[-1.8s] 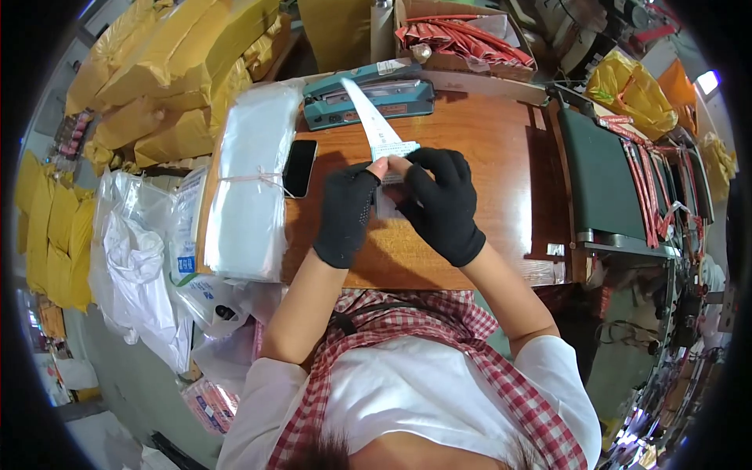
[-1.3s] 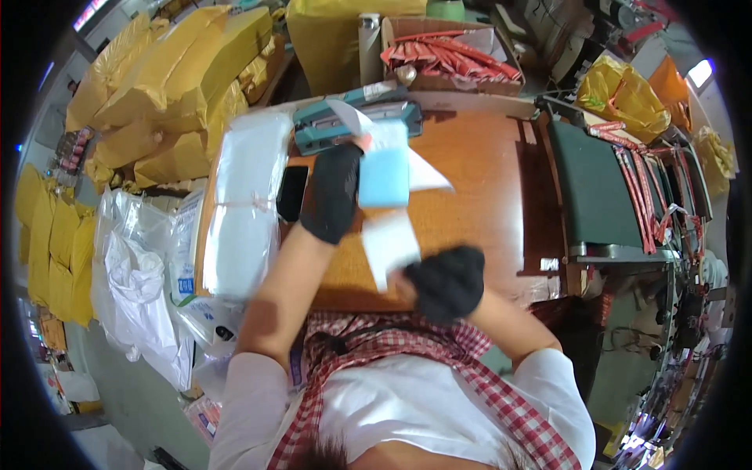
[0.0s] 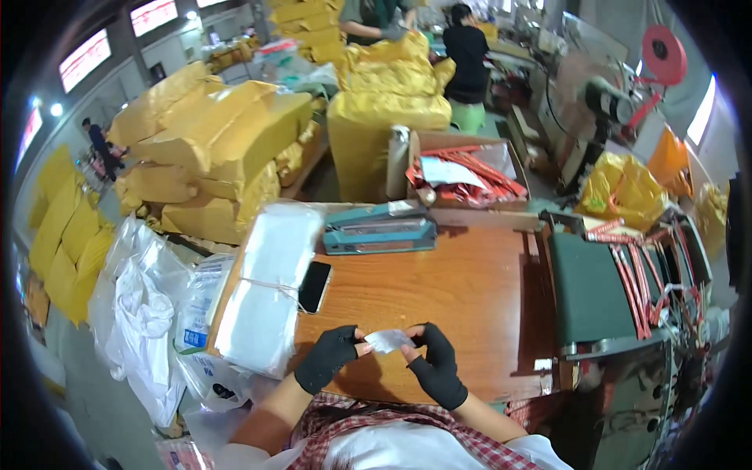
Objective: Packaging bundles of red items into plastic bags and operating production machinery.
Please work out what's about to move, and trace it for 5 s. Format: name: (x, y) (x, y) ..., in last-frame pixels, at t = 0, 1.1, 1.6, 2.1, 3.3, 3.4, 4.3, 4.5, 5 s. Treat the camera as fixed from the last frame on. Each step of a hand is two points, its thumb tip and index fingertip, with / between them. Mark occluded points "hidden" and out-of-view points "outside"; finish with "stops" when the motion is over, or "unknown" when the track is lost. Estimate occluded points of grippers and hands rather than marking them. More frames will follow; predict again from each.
small white label slip: (388, 341) (195, 456) (267, 457) hidden hidden hidden hidden hidden hidden
left hand: (371, 350)/(371, 342) (197, 461)/(199, 457) (258, 460)/(262, 461) (305, 439)/(300, 430) (296, 412)/(298, 403) (298, 400)/(301, 391) (333, 379)/(353, 355) (353, 386)/(353, 355) (619, 378)/(615, 359)
right hand: (404, 349)/(410, 337) (262, 441)/(238, 430) (248, 403)/(246, 398) (247, 408)/(242, 404) (337, 387)/(332, 383) (394, 378)/(393, 375) (464, 385)/(469, 384) (475, 394)/(477, 395) outside

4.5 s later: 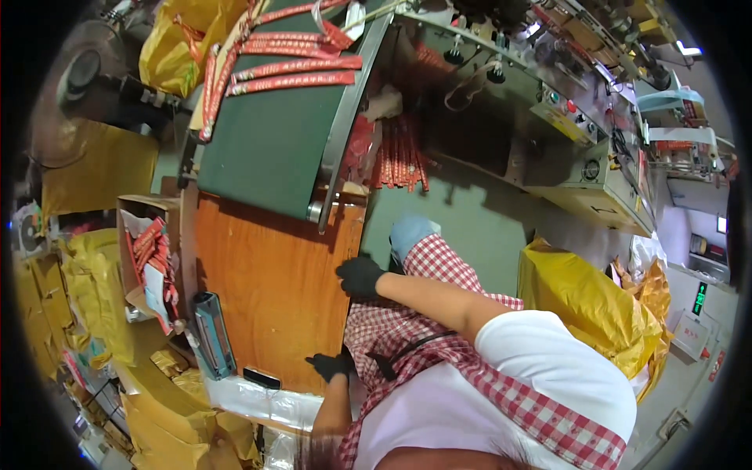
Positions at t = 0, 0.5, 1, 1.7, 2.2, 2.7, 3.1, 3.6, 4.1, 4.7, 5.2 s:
chain of red chopstick wrappers: (216, 82) (216, 82) (216, 82) (206, 85) (190, 183) (211, 192) (213, 189) (246, 137) (218, 75) (210, 21) outside
bunch of bare wooden chopsticks: hidden outside outside outside outside outside outside (277, 37) outside outside outside
left hand: (335, 352)/(310, 351) (356, 238)/(334, 216) (246, 188)/(224, 179) (215, 139)/(206, 140) (246, 259)/(244, 268) (269, 271)/(262, 277) (273, 257)/(262, 267) (305, 271)/(288, 270) (277, 186)/(277, 171) (240, 55)/(252, 53) outside/(370, 5)
right hand: (344, 283)/(347, 276) (546, 207)/(545, 203) (455, 124)/(456, 119) (333, 36)/(335, 35) outside outside outside (261, 54)/(260, 50) (233, 16)/(248, 22) outside outside

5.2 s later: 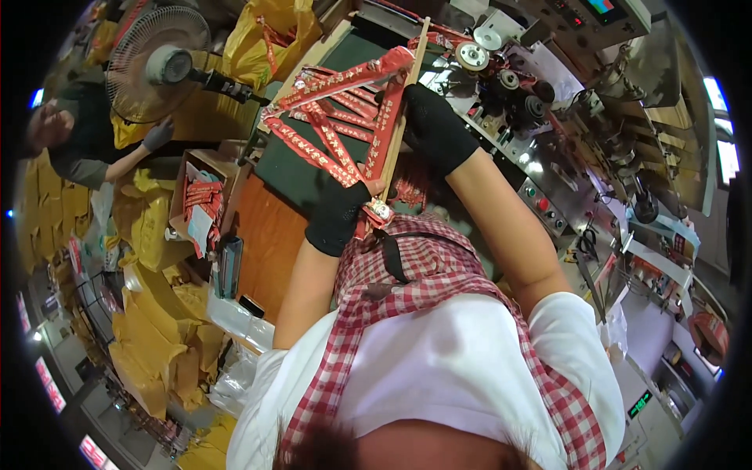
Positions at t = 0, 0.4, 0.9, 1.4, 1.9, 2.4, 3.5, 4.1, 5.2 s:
chain of red chopstick wrappers: (335, 123) (347, 129) (350, 153) (237, 186) (207, 179) (231, 127) (198, 129) (193, 106) (237, 124)
bunch of bare wooden chopsticks: (403, 117) (433, 112) (412, 134) (383, 172) (220, 51) hidden hidden hidden hidden
left hand: (374, 184)/(369, 173) (400, 186)/(393, 173) (398, 202)/(398, 195) (281, 198)/(289, 189) (253, 190)/(259, 178) (268, 152)/(264, 136) (185, 102)/(193, 87) (198, 106)/(207, 93) (234, 80)/(237, 75)
right hand: (393, 91)/(381, 94) (432, 89)/(410, 93) (401, 135)/(393, 134) (375, 158)/(371, 160) (268, 78)/(272, 62) (279, 104)/(268, 89) (208, 53)/(221, 63) (253, 90)/(259, 92) (289, 155)/(285, 143)

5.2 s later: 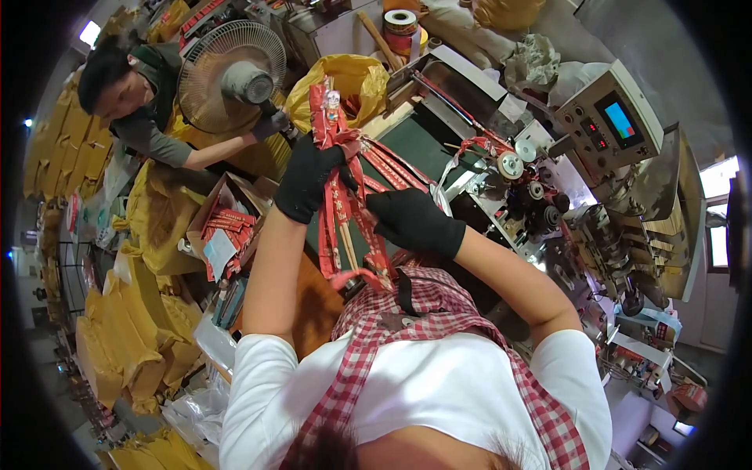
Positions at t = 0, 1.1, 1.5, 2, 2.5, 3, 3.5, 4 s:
chain of red chopstick wrappers: (338, 182) (318, 172) (299, 176) (276, 180) (250, 204) (255, 207) (278, 224) (299, 208)
pair of bare wooden chopsticks: hidden hidden (353, 209) (439, 73) (413, 131) (320, 120) (320, 120) hidden
left hand: (351, 142)/(351, 137) (309, 127)/(310, 116) (274, 127)/(284, 133) (247, 140)/(251, 141) (215, 159)/(222, 169) (203, 160)/(219, 157) (234, 172)/(243, 166) (278, 181)/(295, 169)
right hand: (375, 225)/(374, 214) (370, 153)/(361, 137) (380, 230)/(355, 209) (521, 90)/(501, 84) (419, 119)/(416, 120) (328, 218)/(332, 205) (334, 281)/(341, 282) (357, 221)/(355, 233)

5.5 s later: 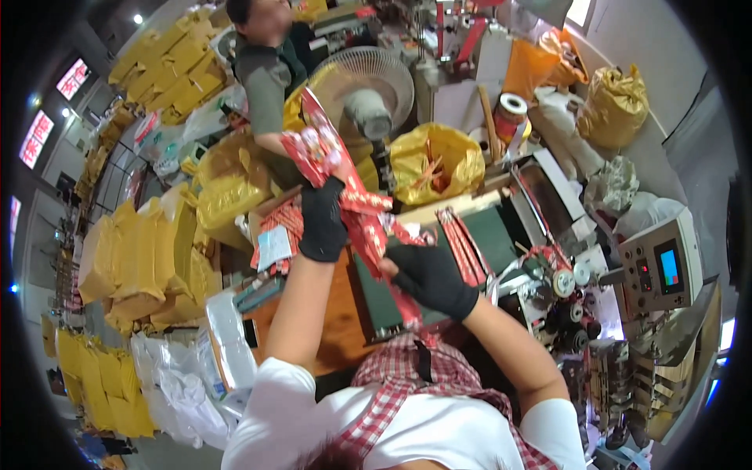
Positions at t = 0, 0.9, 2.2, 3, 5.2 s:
chain of red chopstick wrappers: (347, 194) (321, 180) (344, 172) (337, 206) (440, 215)
pair of bare wooden chopsticks: hidden (381, 220) (420, 189) (488, 216) (521, 306)
left hand: (339, 165)/(331, 150) (278, 152)/(284, 144) (305, 144)/(329, 133) (307, 176)/(322, 170) (402, 181)/(431, 190)
right hand: (385, 267)/(395, 269) (448, 280)/(445, 280) (479, 270)/(474, 267) (544, 249)/(536, 238) (535, 340)/(532, 333)

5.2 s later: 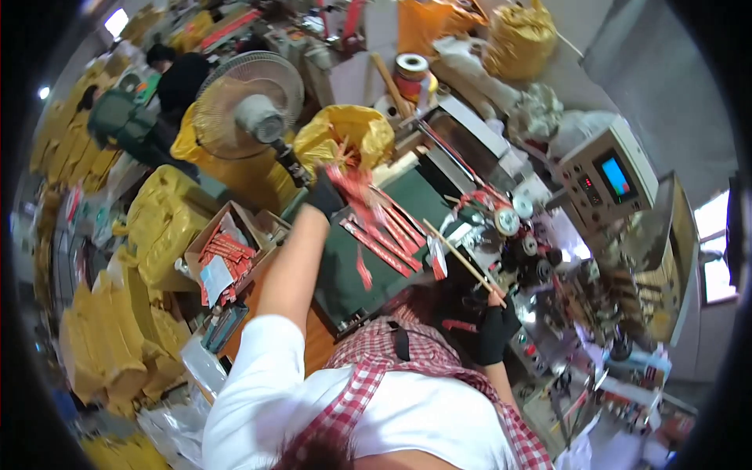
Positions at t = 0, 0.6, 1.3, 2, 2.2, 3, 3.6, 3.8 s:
pair of bare wooden chopsticks: (464, 261) (412, 229) (428, 230) (350, 187) (304, 195) (371, 223) (328, 205) (300, 201)
single red packet of chopsticks: hidden hidden (435, 265) (386, 265) (336, 196) (403, 263) (374, 244) (357, 238)
left hand: (307, 174)/(340, 173) (389, 202)/(410, 204) (440, 271)/(436, 264) (371, 194)/(373, 202) (303, 160)/(310, 168) (391, 210)/(400, 210) (335, 185)/(332, 188) (301, 173)/(302, 174)
right hand: (490, 290)/(486, 283) (465, 268)/(457, 259) (491, 209)/(483, 203) (408, 297)/(412, 293) (425, 326)/(431, 324) (419, 249)/(425, 223) (424, 311)/(426, 325) (431, 326)/(432, 343)

